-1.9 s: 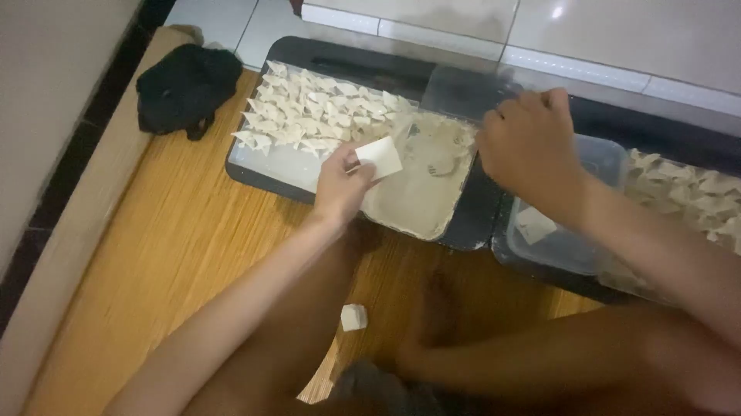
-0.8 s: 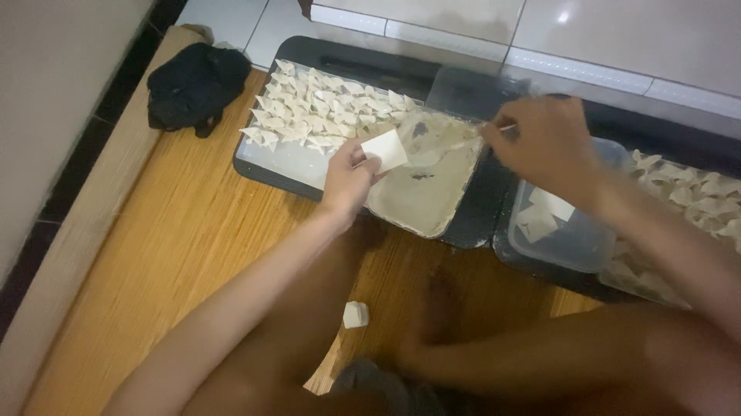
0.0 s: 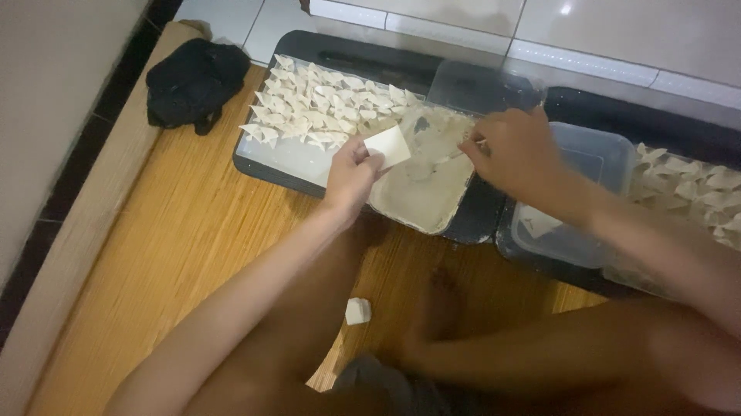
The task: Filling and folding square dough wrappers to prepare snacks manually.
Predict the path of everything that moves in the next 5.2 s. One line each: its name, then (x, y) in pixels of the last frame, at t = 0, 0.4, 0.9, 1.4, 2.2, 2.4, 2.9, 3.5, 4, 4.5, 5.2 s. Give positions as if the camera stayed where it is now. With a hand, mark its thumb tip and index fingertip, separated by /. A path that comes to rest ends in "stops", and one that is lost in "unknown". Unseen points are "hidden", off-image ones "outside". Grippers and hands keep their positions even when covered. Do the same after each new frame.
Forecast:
square dough wrapper: (388, 148) (386, 147) (385, 144) (400, 139) (409, 129) (407, 126) (404, 120) (406, 114) (387, 104) (367, 104) (382, 151)
metal fork: (461, 151) (462, 154) (488, 133) (492, 108) (471, 119) (478, 109) (475, 110) (490, 98) (513, 69) (484, 115) (458, 156)
left hand: (380, 154)/(377, 135) (379, 153)/(376, 136) (376, 152)/(378, 134) (385, 147)/(393, 120) (391, 141)/(400, 117) (390, 139)/(396, 115) (385, 133)/(391, 109) (385, 115)/(398, 97) (362, 107)/(376, 88) (345, 107)/(355, 89) (368, 142)/(375, 136)
right hand: (467, 145)/(475, 147) (475, 139)/(488, 139) (518, 113)/(527, 126) (536, 97)/(535, 107) (506, 111)/(500, 106) (512, 106)/(505, 101) (510, 110)/(505, 109) (528, 96)/(521, 91) (553, 73)/(545, 78) (522, 104)/(519, 118) (475, 147)/(488, 165)

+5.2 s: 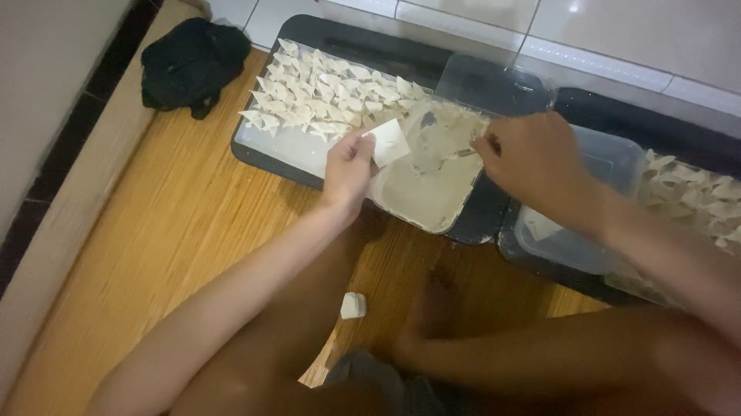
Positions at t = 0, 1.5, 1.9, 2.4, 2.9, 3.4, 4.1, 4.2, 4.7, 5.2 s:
square dough wrapper: (387, 143) (402, 135) (415, 131) (409, 124) (424, 108) (425, 94) (413, 80) (422, 85) (433, 92) (439, 97)
metal fork: (464, 153) (498, 99) (483, 114) (495, 101) (508, 83) (508, 90) (531, 61) (533, 59) (549, 53) (551, 52)
left hand: (373, 134)/(380, 128) (383, 130)/(393, 117) (392, 134)/(406, 112) (386, 127)/(402, 106) (400, 106)/(394, 87) (399, 96)/(422, 78) (387, 80)/(403, 62) (400, 87)/(408, 68) (416, 99)/(417, 91) (423, 102)/(416, 105)
right hand: (483, 144)/(495, 163) (545, 91)/(539, 103) (520, 109)/(504, 104) (538, 95)/(525, 91) (558, 78)/(546, 72) (548, 90)/(532, 86) (586, 66)/(571, 52) (587, 64)/(572, 58) (612, 51)/(605, 42) (622, 48)/(611, 43)

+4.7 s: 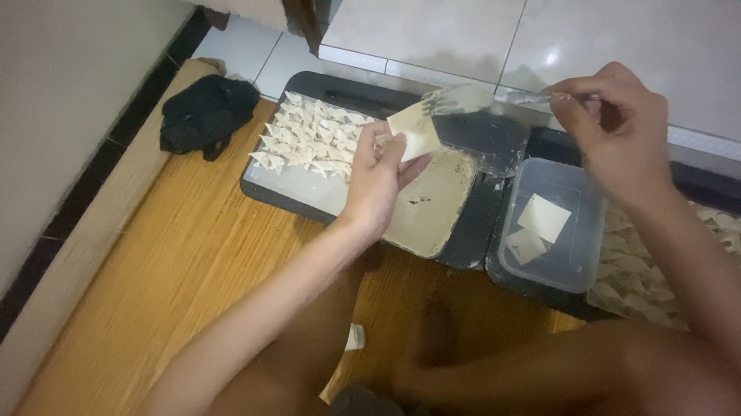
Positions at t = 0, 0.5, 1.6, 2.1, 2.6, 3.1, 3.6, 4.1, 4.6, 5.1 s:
square dough wrapper: (413, 132) (419, 136) (405, 114) (410, 123) (415, 126) (403, 100) (440, 121) (471, 128) (461, 152) (466, 148)
metal fork: (506, 99) (506, 99) (506, 97) (504, 92) (507, 89) (460, 180) (469, 179) stops
left hand: (400, 138)/(400, 131) (406, 140)/(400, 143) (394, 132)/(394, 110) (399, 138)/(408, 115) (401, 139)/(414, 118) (407, 142)/(373, 72) (442, 159)/(426, 103) (462, 160)/(446, 109) (460, 169)/(431, 119) (468, 165)/(440, 122)
right hand: (556, 97)/(549, 91) (558, 95)/(552, 91) (555, 96)/(545, 87) (553, 92)/(546, 82) (560, 88)/(548, 83) (485, 173)/(476, 166) (484, 134)/(474, 109) (500, 132)/(490, 119) (493, 152)/(485, 141) (485, 159)/(485, 131)

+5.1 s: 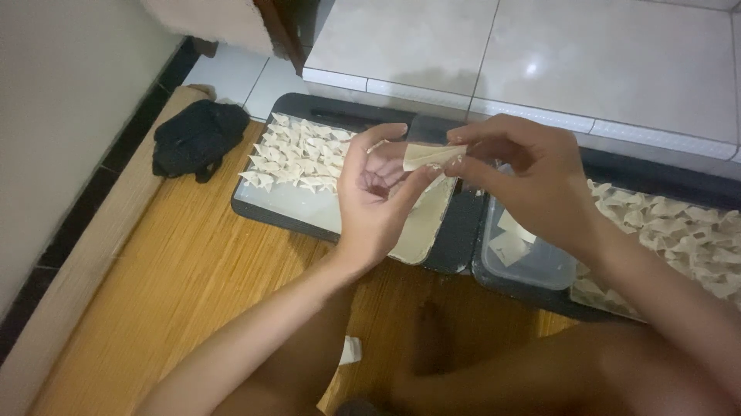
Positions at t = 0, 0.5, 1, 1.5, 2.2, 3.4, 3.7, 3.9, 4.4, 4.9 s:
square dough wrapper: (433, 156) (431, 155) (427, 153) (429, 153) (447, 157) (442, 158) (438, 140) (443, 145) stops
left hand: (435, 171)/(407, 133) (431, 162)/(407, 134) (431, 163)/(404, 130) (427, 158)/(406, 133) (424, 162)/(430, 159) (412, 148)/(423, 153) (406, 139)/(418, 137) (411, 145)/(420, 146) (414, 148)/(417, 150) (439, 176)/(421, 117)
right hand: (451, 165)/(449, 140) (449, 160)/(444, 144) (449, 157)/(451, 143) (453, 152)/(454, 140) (461, 146)/(462, 147) (475, 163)/(471, 171) (477, 146)/(488, 132) (466, 142)/(488, 143) (473, 138)/(500, 135) (474, 137)/(466, 121)

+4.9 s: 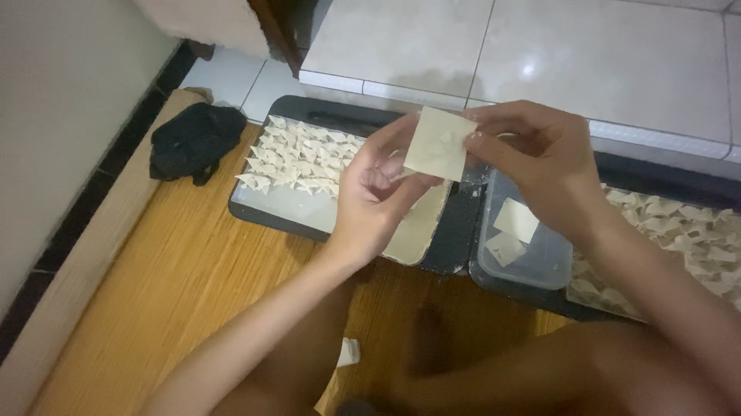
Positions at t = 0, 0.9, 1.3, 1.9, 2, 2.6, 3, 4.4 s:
square dough wrapper: (440, 144) (438, 159) (429, 170) (428, 161) (428, 161) (427, 153) (426, 158) (444, 168)
left hand: (435, 177)/(416, 118) (442, 197)/(411, 126) (435, 185)/(406, 152) (434, 173)/(413, 141) (432, 172)/(412, 140) (428, 164)/(412, 138) (425, 168)/(403, 139) (417, 162)/(431, 151)
right hand: (469, 137)/(461, 121) (467, 148)/(461, 130) (464, 175)/(446, 149) (452, 169)/(449, 155) (451, 168)/(451, 155) (453, 164)/(457, 135) (446, 166)/(457, 148) (456, 182)/(451, 165)

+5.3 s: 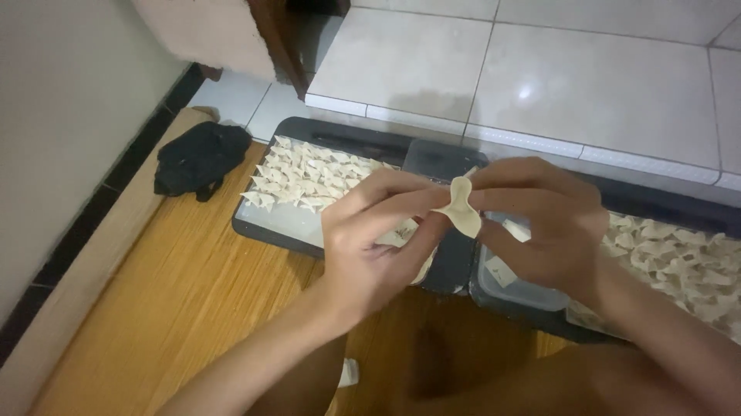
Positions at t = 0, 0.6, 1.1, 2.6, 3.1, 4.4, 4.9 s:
square dough wrapper: (460, 207) (463, 204) (460, 196) (455, 198) (447, 196) (455, 196) (448, 202)
left hand: (449, 204)/(447, 196) (444, 206)/(457, 196) (449, 204)/(450, 183) (428, 191)/(434, 204) (426, 195)/(420, 186) (424, 200)/(446, 182) (434, 219)/(435, 200)
right hand: (460, 211)/(468, 202) (459, 211)/(467, 207) (464, 204)/(470, 199) (463, 201)/(481, 186) (466, 193)/(469, 188) (467, 190)/(466, 190) (452, 205)/(470, 175)

